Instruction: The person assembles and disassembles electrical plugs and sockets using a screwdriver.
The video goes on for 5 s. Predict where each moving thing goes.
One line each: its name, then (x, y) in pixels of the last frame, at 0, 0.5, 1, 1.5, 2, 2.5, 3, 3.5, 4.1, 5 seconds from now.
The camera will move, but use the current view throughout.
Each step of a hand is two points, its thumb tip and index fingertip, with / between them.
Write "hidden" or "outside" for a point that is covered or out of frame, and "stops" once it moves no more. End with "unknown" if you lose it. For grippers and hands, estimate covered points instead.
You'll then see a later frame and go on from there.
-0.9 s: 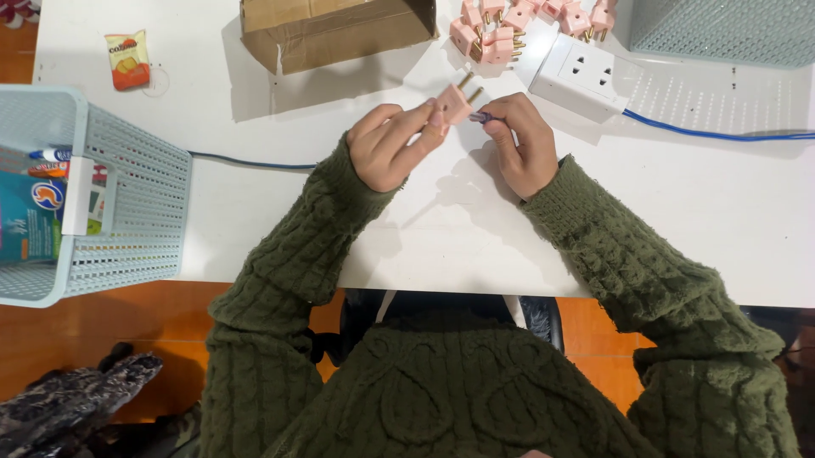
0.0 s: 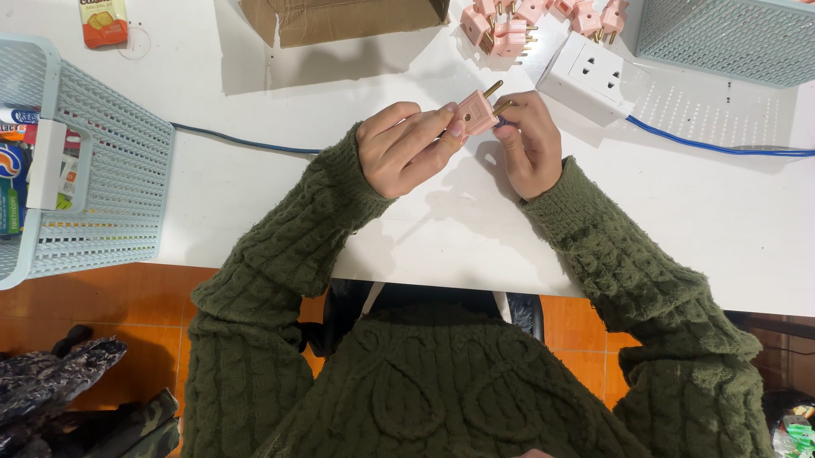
pink plug with dark blue cord: (475, 114) (476, 109) (470, 102) (462, 93) (461, 94) (449, 59) (458, 96) (455, 78) (451, 68) (481, 121)
clear-handled screwdriver: (502, 123) (501, 122) (504, 118) (499, 125) (493, 136) (501, 102) (502, 92) stops
white socket box with blue wire: (587, 79) (587, 79) (587, 79) (587, 79) (587, 79) (587, 79) (576, 53) (600, 69) (476, 136) (479, 137)
left hand: (458, 117)/(459, 132) (460, 119)/(460, 126) (456, 112)/(457, 118) (444, 103)/(448, 106) (440, 105)/(447, 106) (429, 76)/(433, 70) (437, 83)/(442, 96) (433, 81)/(437, 78) (430, 78)/(435, 68) (463, 116)/(482, 120)
right hand: (499, 124)/(494, 125) (502, 121)/(486, 115) (491, 124)/(486, 109) (488, 131)/(489, 128) (490, 137)/(478, 146) (503, 106)/(495, 102) (530, 84)/(545, 59) (565, 96)/(609, 42) (455, 163)/(475, 96) (452, 163)/(477, 87)

